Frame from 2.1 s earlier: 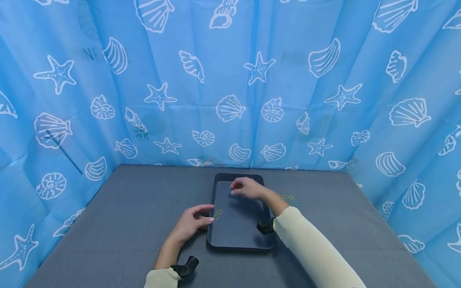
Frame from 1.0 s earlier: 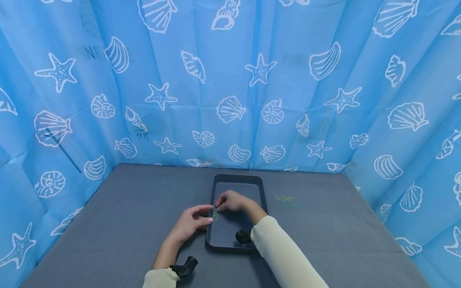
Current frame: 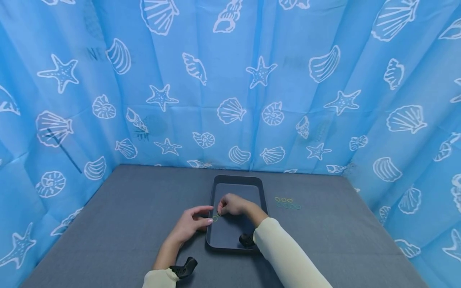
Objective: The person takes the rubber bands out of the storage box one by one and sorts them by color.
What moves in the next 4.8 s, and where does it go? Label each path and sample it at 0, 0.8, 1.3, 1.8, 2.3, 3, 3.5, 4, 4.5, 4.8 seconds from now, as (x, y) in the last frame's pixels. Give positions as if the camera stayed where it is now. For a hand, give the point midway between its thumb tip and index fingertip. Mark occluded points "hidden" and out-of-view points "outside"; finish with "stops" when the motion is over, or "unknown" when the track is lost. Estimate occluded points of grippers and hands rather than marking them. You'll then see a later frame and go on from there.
yellow rubber band: (219, 214) (228, 200) (245, 188) (266, 188) (279, 193) (293, 200) stops
right hand: (224, 213) (233, 199) (250, 186) (271, 184) (284, 190) (298, 198) (302, 201) (303, 201) (298, 195) (289, 188)

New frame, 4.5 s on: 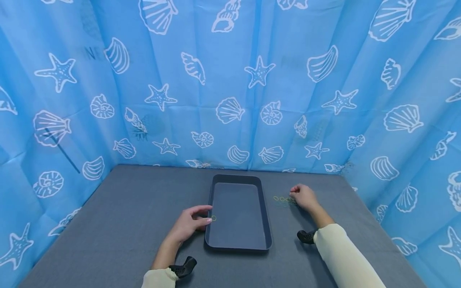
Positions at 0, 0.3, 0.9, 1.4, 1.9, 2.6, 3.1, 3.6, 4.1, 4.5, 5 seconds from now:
right hand: (296, 194) (288, 187) (271, 183) (255, 187) (244, 191) (224, 208) (219, 216) stops

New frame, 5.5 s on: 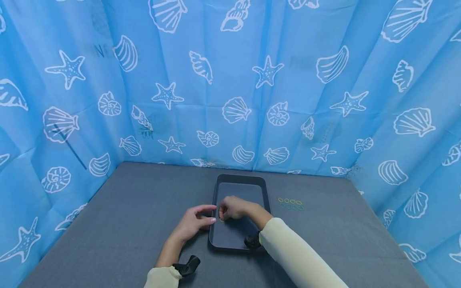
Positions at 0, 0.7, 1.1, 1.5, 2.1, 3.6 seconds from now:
yellow rubber band: (221, 218) (233, 202) (243, 195) (257, 192) (279, 194) (304, 204)
right hand: (227, 218) (237, 202) (248, 193) (261, 190) (284, 192) (311, 204)

